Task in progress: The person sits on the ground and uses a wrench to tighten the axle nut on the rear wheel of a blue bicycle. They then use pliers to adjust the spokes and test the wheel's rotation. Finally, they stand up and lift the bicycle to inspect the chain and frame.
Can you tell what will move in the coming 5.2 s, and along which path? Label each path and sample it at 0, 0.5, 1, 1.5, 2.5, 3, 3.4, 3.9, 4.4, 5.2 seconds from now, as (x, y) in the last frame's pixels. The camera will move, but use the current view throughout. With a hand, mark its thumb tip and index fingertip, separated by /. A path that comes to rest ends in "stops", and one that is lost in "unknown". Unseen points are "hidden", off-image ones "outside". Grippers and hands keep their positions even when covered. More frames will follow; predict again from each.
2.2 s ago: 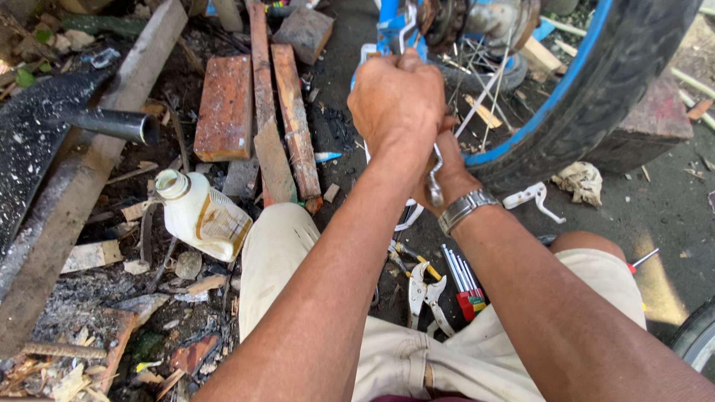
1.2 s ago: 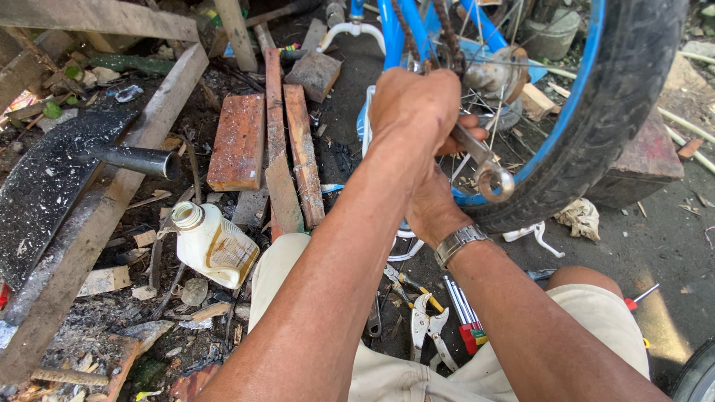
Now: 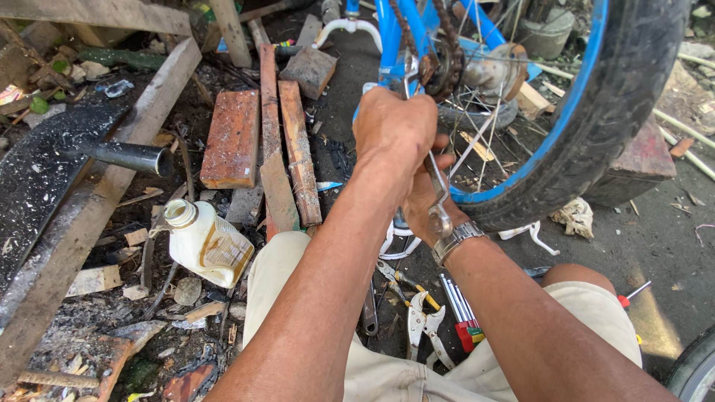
silver double-ended ring wrench: (428, 151) (374, 107) (372, 88) (396, 141) (392, 133) (392, 116) (413, 107) (413, 108) (412, 114) (405, 131)
left hand: (420, 98)/(416, 108) (360, 71)/(367, 80) (373, 73)/(385, 78) (402, 115)/(403, 138) (403, 163)/(398, 145) (415, 151)/(389, 136) (437, 156)/(409, 123) (440, 159)/(411, 122) (438, 174)/(411, 134) (404, 178)/(400, 152)
right hand: (402, 145)/(404, 141) (401, 149)/(397, 136) (398, 147)/(394, 133) (393, 150)/(391, 141) (404, 153)/(399, 138) (413, 149)/(395, 153) (420, 162)/(402, 167) (416, 171)/(402, 173) (396, 195)/(392, 192) (410, 218)/(403, 222)

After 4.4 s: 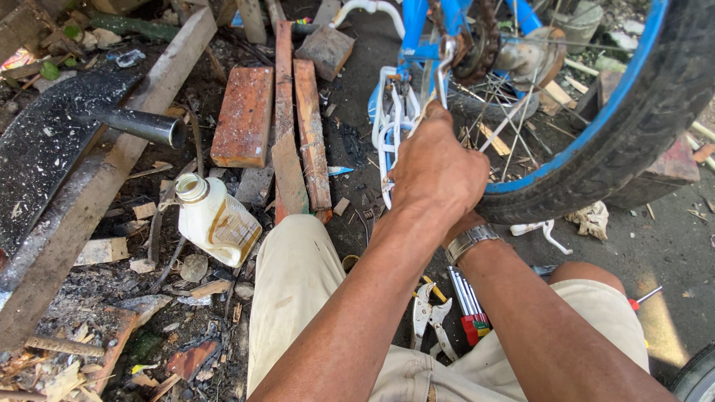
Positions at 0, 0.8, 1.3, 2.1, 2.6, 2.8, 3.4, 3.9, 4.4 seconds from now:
silver double-ended ring wrench: (440, 92) (428, 111) (424, 105) (411, 89) (431, 114) (434, 110) (438, 102) (440, 91) (453, 109)
left hand: (463, 156)/(436, 113) (423, 160)/(421, 133) (424, 152)/(408, 123) (418, 133)/(404, 116) (443, 163)/(437, 163) (453, 155)/(438, 157) (467, 157)/(446, 152) (470, 134)/(446, 140) (489, 111)/(471, 127)
right hand: (411, 178)/(406, 175) (423, 204)/(415, 208) (494, 171)/(491, 173) (512, 109)/(505, 104) stops

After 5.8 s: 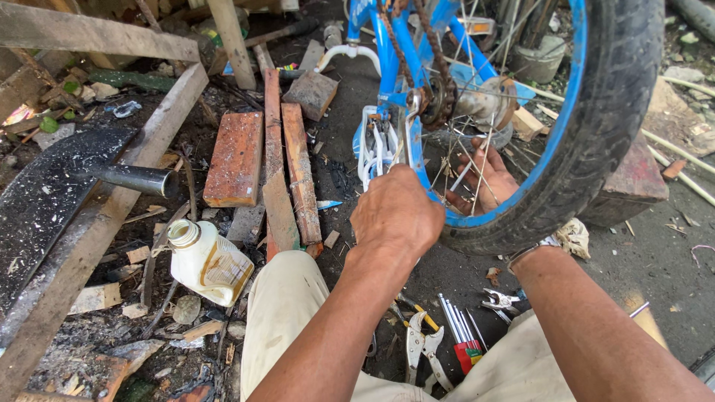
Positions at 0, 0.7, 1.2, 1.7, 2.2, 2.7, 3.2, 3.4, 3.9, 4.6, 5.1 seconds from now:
silver double-ended ring wrench: (409, 154) (388, 144) (388, 139) (378, 132) (396, 152) (403, 145) (415, 168) (423, 169) (431, 168) (412, 136) (401, 144)
left hand: (427, 204)/(406, 191) (382, 178)/(377, 163) (395, 159)/(388, 154) (382, 155)/(384, 157) (406, 167)/(395, 176) (423, 160)/(404, 161) (436, 156)/(417, 152) (443, 147)/(423, 143) (445, 139)/(430, 146) (424, 148)/(414, 157) (409, 162)/(404, 155)

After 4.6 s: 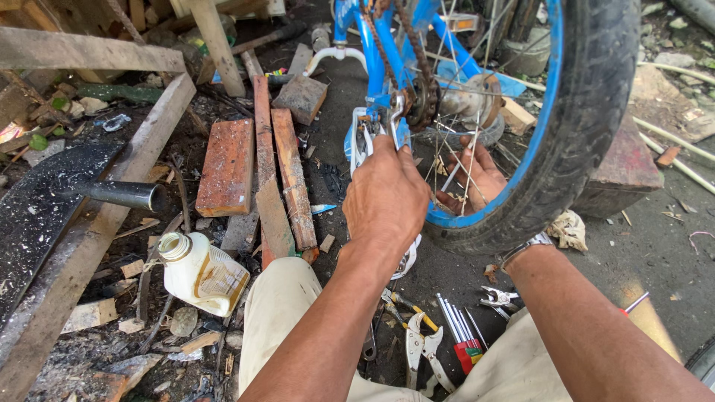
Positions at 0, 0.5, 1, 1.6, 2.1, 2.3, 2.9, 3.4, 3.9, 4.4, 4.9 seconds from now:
silver double-ended ring wrench: (394, 136) (386, 145) (377, 135) (375, 134) (375, 134) (372, 129) (390, 157) (403, 171) (395, 124) (388, 140) (375, 134)
left hand: (406, 148)/(398, 157) (394, 162)/(389, 155) (379, 154)/(380, 155) (376, 150)/(372, 160) (376, 151)/(371, 158) (376, 149)/(373, 161) (399, 151)/(394, 182) (411, 141)/(403, 159) (430, 156)/(412, 160) (391, 163)/(386, 176) (378, 152)/(372, 153)

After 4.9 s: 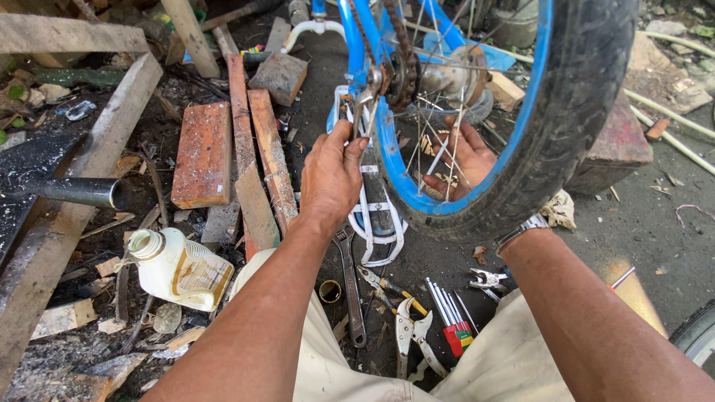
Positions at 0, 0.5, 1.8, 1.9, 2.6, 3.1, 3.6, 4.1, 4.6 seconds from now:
silver double-ended ring wrench: (357, 117) (359, 116) (376, 150) (378, 148) (390, 150) (381, 104) (370, 127) (359, 120) (358, 120)
left hand: (362, 137)/(355, 138) (362, 132)/(354, 143) (390, 131)/(378, 156) (394, 126)/(379, 150) (413, 129)/(397, 135) (431, 130)/(405, 141) (378, 145)/(368, 159) (364, 136)/(356, 145) (361, 138)/(357, 145)
right hand: (458, 129)/(450, 120) (456, 129)/(450, 120) (454, 131)/(449, 122) (454, 131)/(450, 122) (454, 129)/(450, 121) (454, 132)/(447, 123) (456, 132)/(449, 123) (454, 127)/(446, 122) (461, 110)/(452, 101)

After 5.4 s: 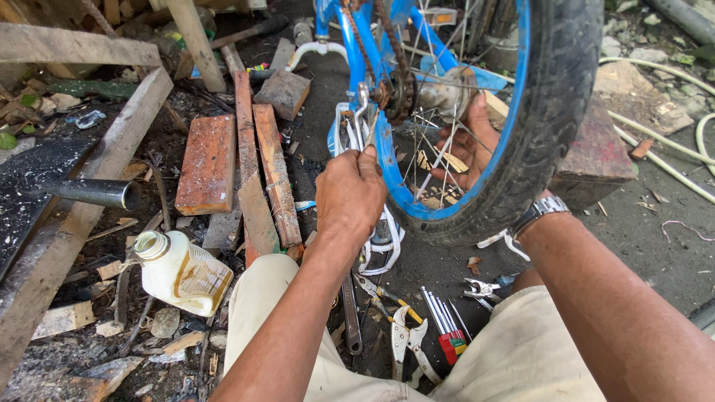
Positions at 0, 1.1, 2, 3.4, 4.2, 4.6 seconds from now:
silver double-ended ring wrench: (362, 145) (405, 152) (389, 119) (365, 140) (362, 135) (366, 145)
left hand: (371, 145)/(373, 171) (414, 117)/(398, 127) (433, 137)/(419, 148) (371, 162)/(362, 166) (368, 157)/(366, 164) (374, 145)/(373, 166)

